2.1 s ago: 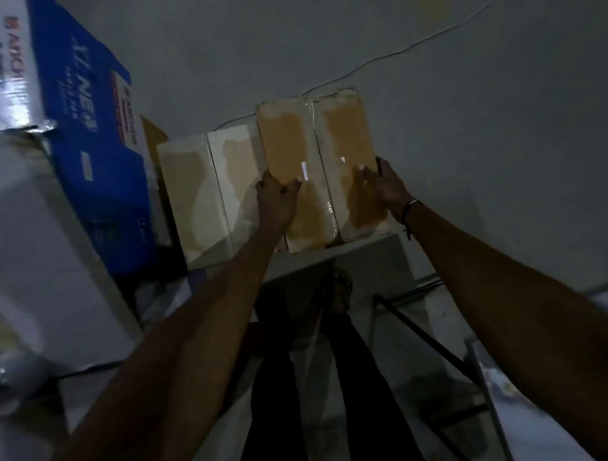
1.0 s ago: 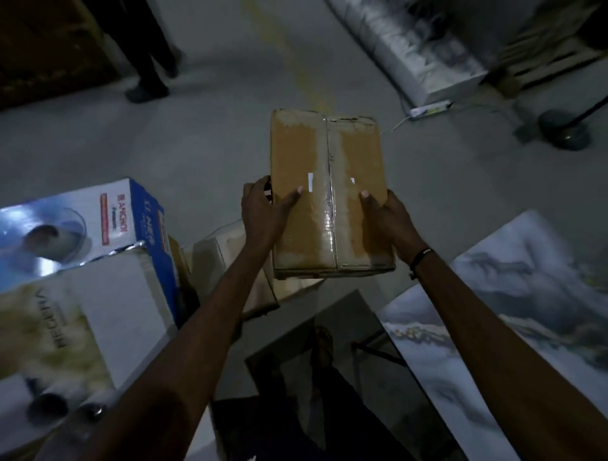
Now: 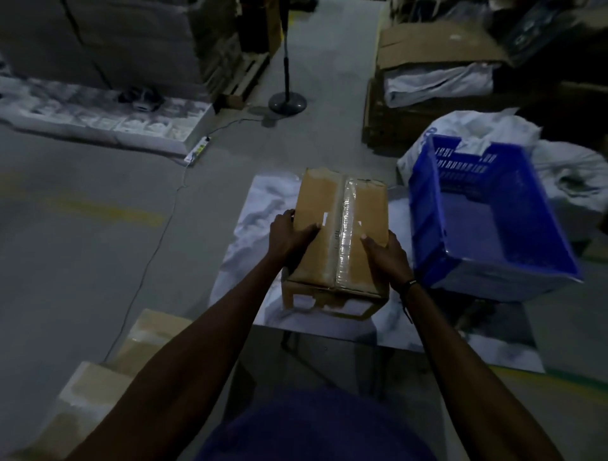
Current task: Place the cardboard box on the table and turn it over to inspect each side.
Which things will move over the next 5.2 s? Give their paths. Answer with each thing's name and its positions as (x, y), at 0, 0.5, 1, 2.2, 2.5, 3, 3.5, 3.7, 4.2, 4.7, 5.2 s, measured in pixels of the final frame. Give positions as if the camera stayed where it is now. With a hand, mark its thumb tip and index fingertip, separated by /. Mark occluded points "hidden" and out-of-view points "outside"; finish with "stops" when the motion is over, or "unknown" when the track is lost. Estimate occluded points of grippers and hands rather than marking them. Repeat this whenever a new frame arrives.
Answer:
brown taped cardboard box: (340, 242) (349, 240) (349, 238) (348, 235) (348, 235) (348, 235) (348, 235) (348, 235) (349, 235) (352, 236) (364, 236)
left hand: (321, 227)/(304, 218) (345, 238)/(328, 210) (347, 237)/(340, 210) (335, 267)/(340, 255) (349, 252)/(345, 226) (349, 238)/(346, 205) (341, 244)/(340, 227) (341, 244)/(342, 226) (328, 274)/(327, 254) (326, 271)/(326, 248) (343, 186)/(335, 174)
right hand: (363, 232)/(373, 229) (359, 237)/(382, 208) (356, 238)/(363, 215) (359, 266)/(357, 246) (358, 241)/(360, 222) (358, 225)/(359, 206) (360, 239)/(363, 223) (359, 243)/(360, 225) (371, 271)/(373, 255) (368, 272)/(375, 252) (395, 182)/(397, 181)

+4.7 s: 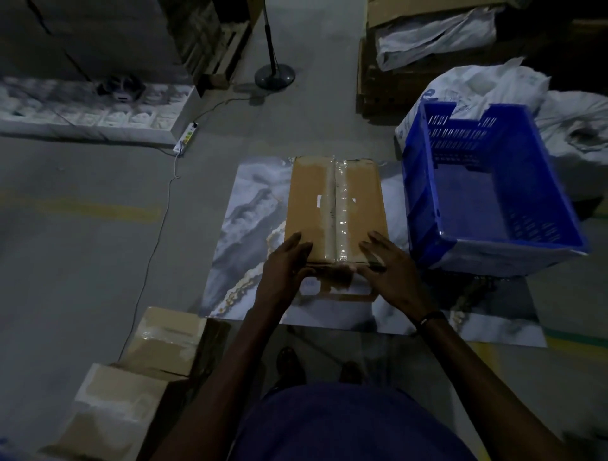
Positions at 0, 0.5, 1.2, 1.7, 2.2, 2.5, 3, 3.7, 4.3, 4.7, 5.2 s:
brown taped cardboard box: (336, 228) (345, 231) (347, 200) stops
left hand: (310, 268)/(310, 243) (316, 179)/(308, 166) (340, 184)/(326, 155) (339, 170)/(332, 152) (340, 173)/(333, 160) (340, 174)/(334, 160) (340, 174)/(340, 164) (343, 185)/(336, 184) (343, 185)/(337, 181) stops
right hand: (355, 266)/(362, 243) (374, 169)/(377, 167) (361, 183)/(366, 160) (357, 170)/(363, 153) (358, 173)/(359, 159) (358, 173)/(357, 159) (356, 174)/(354, 162) (353, 179)/(352, 163) (352, 176)/(352, 155) (353, 178)/(351, 167) (352, 189)/(352, 169)

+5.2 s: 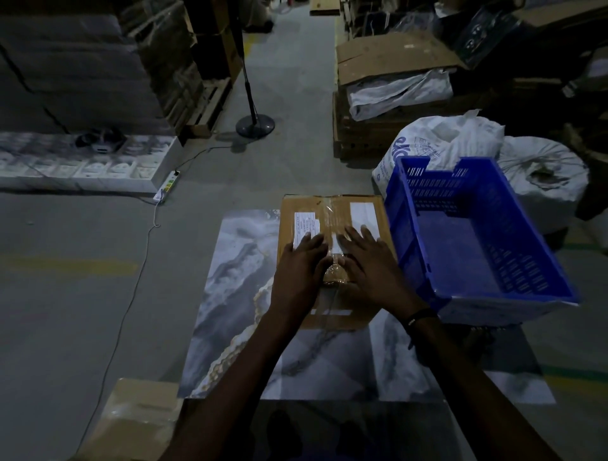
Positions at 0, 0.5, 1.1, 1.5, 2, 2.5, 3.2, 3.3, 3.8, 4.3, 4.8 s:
brown taped cardboard box: (334, 261) (335, 261) (333, 289) (334, 317) (329, 292) stops
left hand: (330, 253)/(331, 247) (317, 287)/(307, 261) (309, 267)/(297, 237) (322, 278)/(306, 241) (316, 254)/(304, 232) (315, 256)/(307, 238) (320, 297)/(317, 279) (322, 305)/(321, 286) (335, 314)/(319, 282) (322, 296)/(312, 268) (320, 291)/(305, 266)
right hand: (342, 255)/(340, 232) (355, 277)/(363, 256) (358, 265)/(368, 236) (354, 247)/(364, 225) (334, 236)/(336, 228) (333, 244)/(333, 236) (335, 293)/(334, 272) (337, 299)/(335, 278) (337, 310)/(335, 279) (336, 292)/(337, 266) (336, 288)/(337, 266)

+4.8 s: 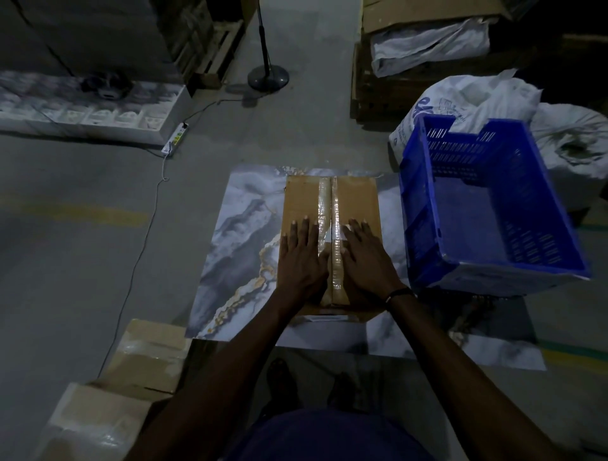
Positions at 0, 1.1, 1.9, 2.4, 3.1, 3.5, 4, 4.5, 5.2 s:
brown taped cardboard box: (333, 247) (332, 246) (337, 247) (347, 243) (347, 216) (347, 234) stops
left hand: (326, 248)/(313, 222) (317, 304)/(313, 280) (312, 269)/(311, 249) (331, 199)/(315, 176) (351, 191)/(330, 158) (350, 207)/(337, 181) (347, 205)/(342, 185) (345, 212)/(343, 206) (346, 223)/(341, 212)
right hand: (343, 246)/(345, 224) (356, 295)/(353, 281) (360, 272)/(360, 254) (371, 196)/(371, 183) (362, 184)/(365, 163) (360, 198)/(362, 180) (357, 201)/(353, 183) (359, 204)/(356, 190) (357, 223)/(356, 202)

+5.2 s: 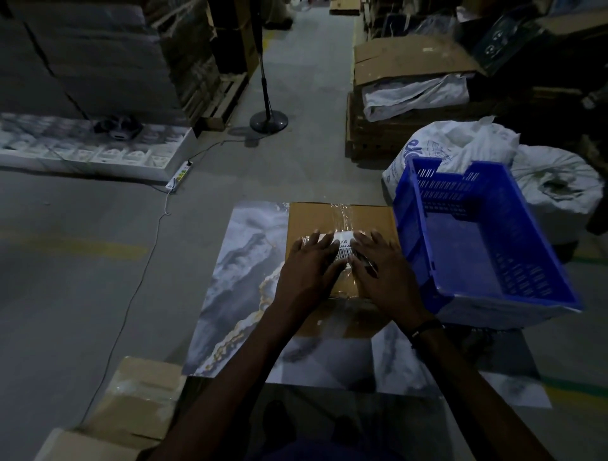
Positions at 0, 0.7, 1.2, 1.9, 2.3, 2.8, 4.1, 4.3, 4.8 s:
brown taped cardboard box: (342, 269) (342, 269) (342, 269) (342, 269) (342, 269) (342, 269) (330, 304) stops
left hand: (344, 257)/(339, 247) (343, 264)/(339, 249) (347, 260)/(330, 233) (343, 259)/(332, 263) (333, 300)/(318, 260) (320, 293)/(310, 255) (321, 283)/(298, 253) (319, 280)/(294, 252) (321, 297)/(315, 276)
right hand: (354, 257)/(353, 237) (355, 259)/(363, 235) (357, 260)/(371, 231) (357, 261)/(361, 244) (358, 274)/(367, 258) (360, 292)/(380, 258) (344, 271)/(364, 250) (345, 275)/(363, 254) (346, 292)/(342, 276)

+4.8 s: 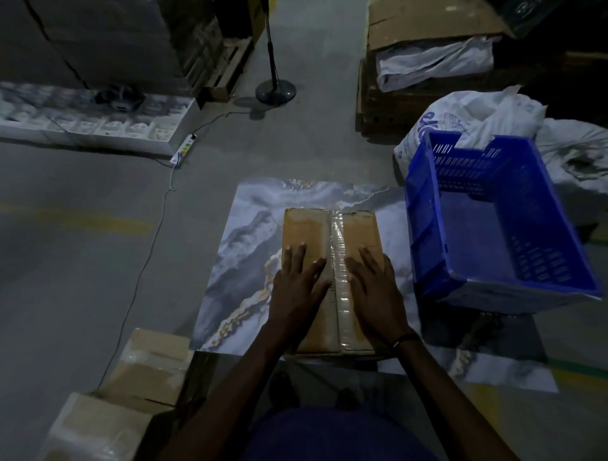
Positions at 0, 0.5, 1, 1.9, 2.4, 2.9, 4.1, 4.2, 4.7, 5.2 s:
brown taped cardboard box: (334, 282) (334, 282) (337, 285) (337, 284) (333, 269) (316, 261) (347, 265) stops
left hand: (328, 279)/(322, 257) (331, 297)/(321, 269) (332, 299)/(287, 254) (335, 282)/(297, 239) (332, 270)/(292, 226) (311, 232)/(303, 221) (348, 259)/(342, 238) (351, 258)/(348, 240) (342, 276)/(341, 257) (341, 293)/(341, 270)
right hand: (354, 275)/(350, 258) (352, 292)/(350, 271) (352, 287)/(377, 253) (346, 272)/(375, 239) (348, 257)/(375, 232) (343, 237)/(365, 234) (370, 257)/(369, 239) (363, 258)/(361, 241) (362, 276)/(362, 255) (351, 291)/(353, 265)

